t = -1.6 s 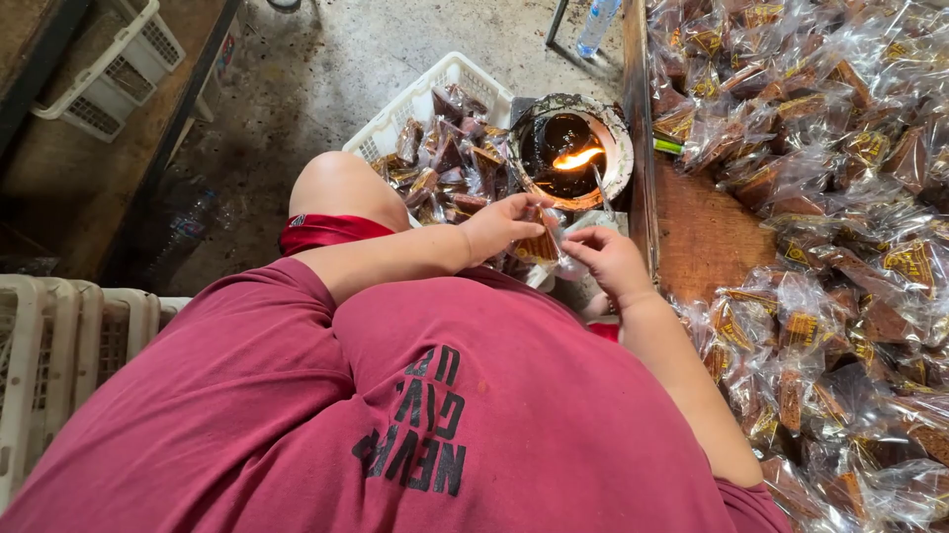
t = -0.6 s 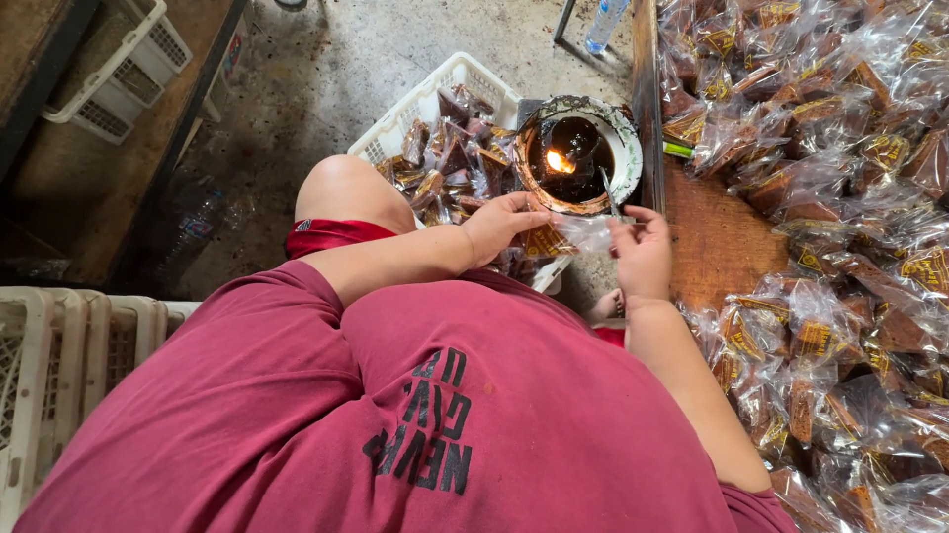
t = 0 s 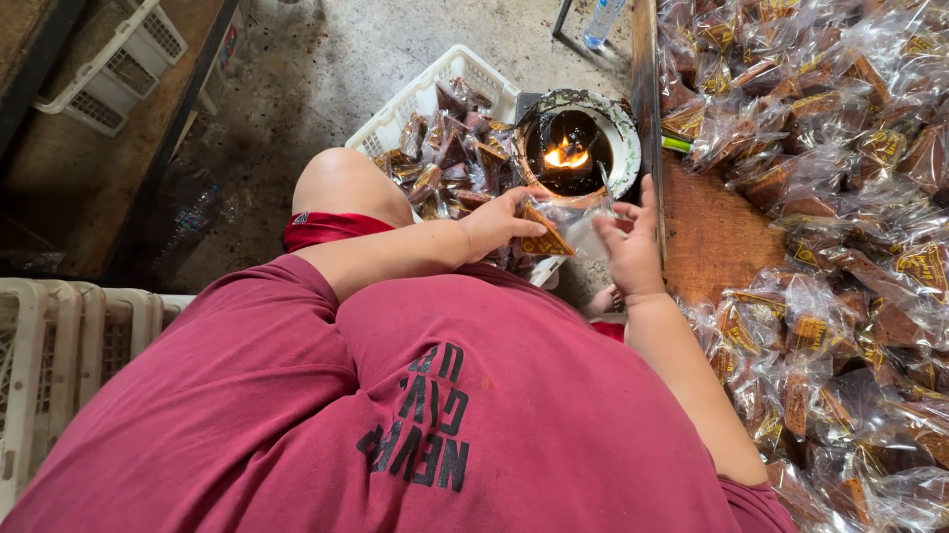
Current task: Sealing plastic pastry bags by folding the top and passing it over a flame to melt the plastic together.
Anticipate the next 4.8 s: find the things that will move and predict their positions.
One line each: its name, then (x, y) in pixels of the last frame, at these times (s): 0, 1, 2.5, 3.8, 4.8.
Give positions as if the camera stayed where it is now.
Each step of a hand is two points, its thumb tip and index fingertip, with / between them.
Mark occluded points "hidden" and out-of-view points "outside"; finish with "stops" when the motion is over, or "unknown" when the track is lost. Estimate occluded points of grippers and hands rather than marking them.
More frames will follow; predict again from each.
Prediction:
triangular pastry in clear bag: (552, 232) (565, 193) hidden hidden hidden
left hand: (548, 231)/(549, 197) (567, 224)/(563, 224) (488, 203)/(480, 185) (491, 181)/(485, 159) (487, 253)/(494, 233)
right hand: (597, 221)/(651, 183) (631, 206)/(629, 203) (658, 216)/(680, 201) (638, 260)/(668, 234) (636, 254)/(664, 226)

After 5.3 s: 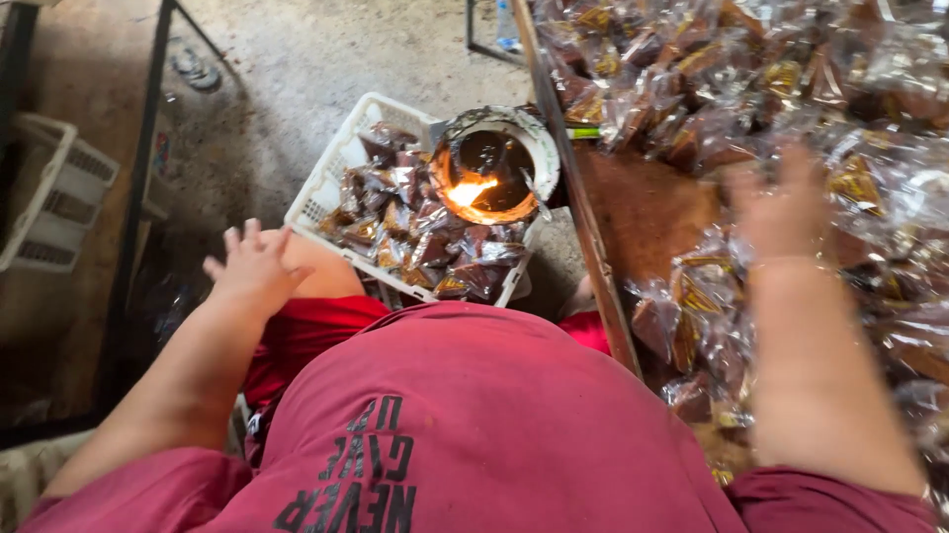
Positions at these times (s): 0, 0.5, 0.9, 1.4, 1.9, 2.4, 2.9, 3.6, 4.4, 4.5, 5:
triangular pastry in clear bag: hidden hidden hidden hidden (660, 175) (477, 253) (471, 259) (451, 232) (450, 239) (456, 250) hidden
triangular pastry in clear bag: hidden hidden hidden hidden hidden (664, 215) (664, 215) (664, 215) (664, 215) (664, 215) (681, 191)
bunch of bagged pastries: hidden (812, 212) (732, 190) (688, 178) hidden hidden hidden hidden hidden hidden hidden
left hand: (315, 267)/(290, 230) (283, 272)/(249, 248) (316, 266)/(286, 236) (307, 267)/(279, 240) (446, 217)/(474, 220) (471, 267)/(469, 244) (471, 279)/(472, 243) (459, 250)/(467, 250) (447, 252)/(447, 229) (449, 253)/(448, 235) (420, 242)/(431, 235)
right hand: (740, 173)/(804, 151) (773, 203)/(796, 182) (747, 248)/(778, 212) (688, 206)/(715, 171) (637, 184)/(642, 160) (502, 253)/(523, 208) (487, 249)/(488, 253) (439, 220)/(441, 222) (457, 239)/(466, 246) (461, 237)/(472, 248) (675, 211)/(685, 197)

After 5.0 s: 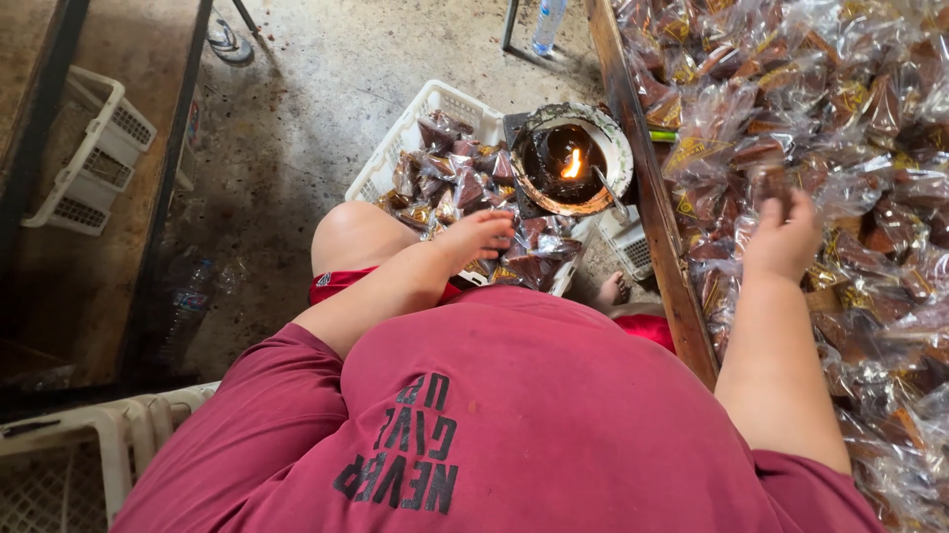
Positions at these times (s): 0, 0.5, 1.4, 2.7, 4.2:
triangular pastry in clear bag: (773, 190) (525, 233) (526, 235) (563, 204) hidden
left hand: (508, 223)/(512, 217) (524, 236)/(531, 219) (516, 218)/(516, 220) (533, 234)/(532, 227) (503, 213)/(510, 207)
right hand: (774, 206)/(781, 195) (567, 225)/(566, 217) (562, 222)/(566, 183) (568, 185)/(569, 193) (718, 203)/(731, 192)

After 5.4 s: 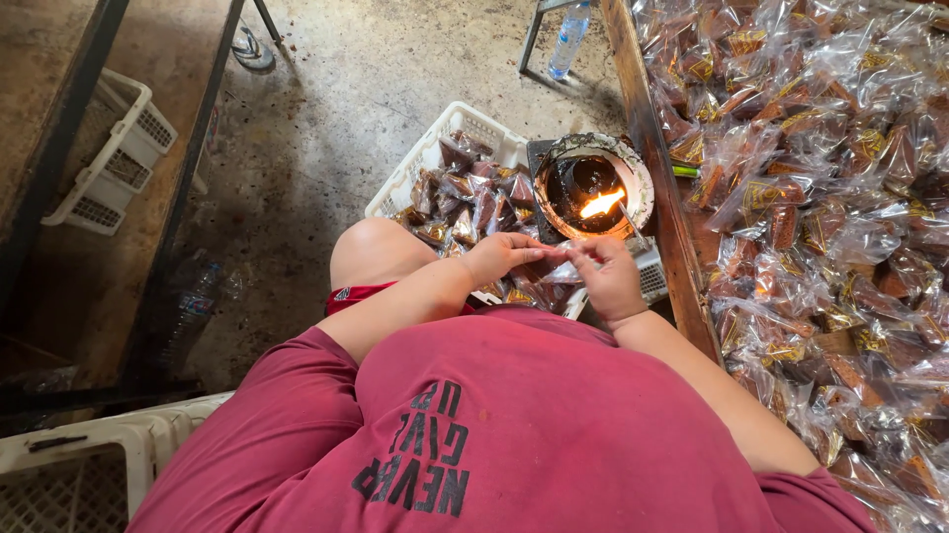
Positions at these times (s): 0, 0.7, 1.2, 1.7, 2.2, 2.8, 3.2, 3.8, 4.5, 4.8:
triangular pastry in clear bag: (550, 264) (551, 253) (556, 257) (560, 245) (567, 257) hidden hidden hidden hidden hidden
triangular pastry in clear bag: hidden hidden hidden hidden hidden hidden (779, 258) (545, 268) (550, 243) (546, 237)
left hand: (546, 254)/(551, 246) (541, 246)/(536, 242) (547, 264)/(542, 245) (556, 272)/(558, 256) (552, 271)/(548, 285) (513, 224)/(502, 215) (519, 234)/(522, 235) (545, 268)/(557, 250) (518, 222)/(554, 218) (540, 238)/(541, 224)
right hand: (560, 255)/(566, 252) (573, 248)/(609, 197) (573, 249)/(570, 253) (575, 227)/(572, 240) (584, 220)/(583, 233) (698, 229)/(702, 224) (779, 269)/(793, 273) (557, 262)/(563, 259) (574, 235)/(573, 239) (568, 239)/(575, 239)

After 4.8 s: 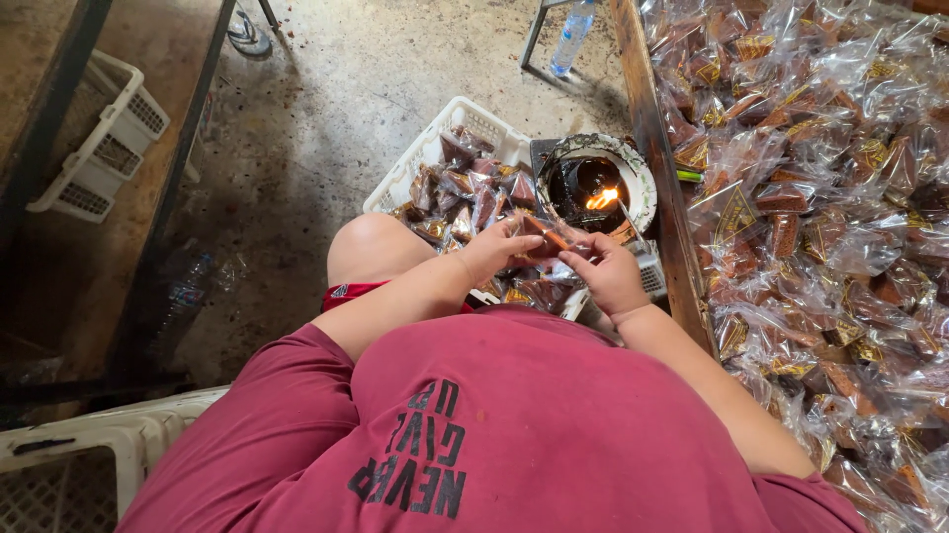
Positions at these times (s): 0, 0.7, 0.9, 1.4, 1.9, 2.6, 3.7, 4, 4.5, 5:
triangular pastry in clear bag: (547, 241) (541, 256) (548, 257) (548, 259) (550, 269) (591, 246) hidden hidden hidden hidden
triangular pastry in clear bag: (783, 235) (783, 235) (783, 235) (783, 235) (783, 235) (783, 235) (784, 236) (784, 236) (829, 242) (816, 242)
left hand: (542, 242)/(543, 228) (544, 242)/(550, 238) (545, 250)/(540, 246) (541, 245)/(534, 237) (553, 287)/(559, 263) (536, 223)/(544, 206) (506, 224)/(494, 205) (514, 234)/(510, 226) (526, 238)/(530, 231) (528, 242)/(534, 236)
right hand: (570, 244)/(577, 244) (558, 257)/(560, 258) (582, 251)/(581, 221) (574, 255)/(576, 264) (562, 249)/(558, 244) (595, 232)/(595, 243) (727, 236)/(751, 225) (764, 245)/(799, 240) (820, 259)/(824, 261) (787, 252)/(824, 255)

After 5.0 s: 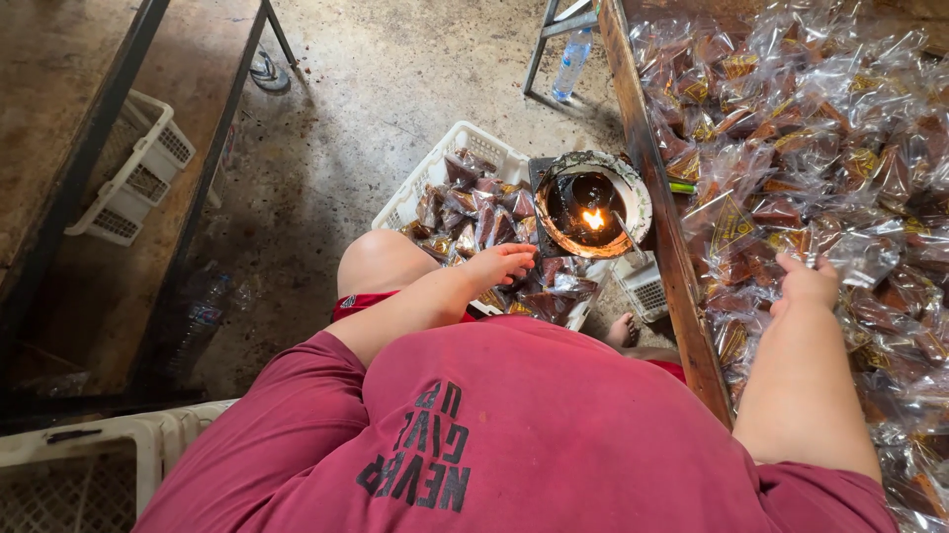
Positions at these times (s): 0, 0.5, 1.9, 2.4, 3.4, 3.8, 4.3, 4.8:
triangular pastry in clear bag: (808, 249) (798, 245) (551, 280) (544, 281) (593, 262) (556, 274) (509, 239) hidden
left hand: (528, 256)/(535, 251) (526, 257)/(533, 253) (541, 266)/(539, 261) (555, 302)/(557, 281) (536, 248)/(546, 242) (549, 279)/(551, 278) (512, 245)/(496, 235) (511, 260)/(507, 258)
right hand: (783, 261)/(822, 263) (781, 250)/(797, 254) (569, 280)/(574, 282) (546, 268)/(556, 264) (600, 240)/(604, 246) (576, 256)/(575, 265) (609, 250)/(612, 254) (752, 287)/(770, 278)

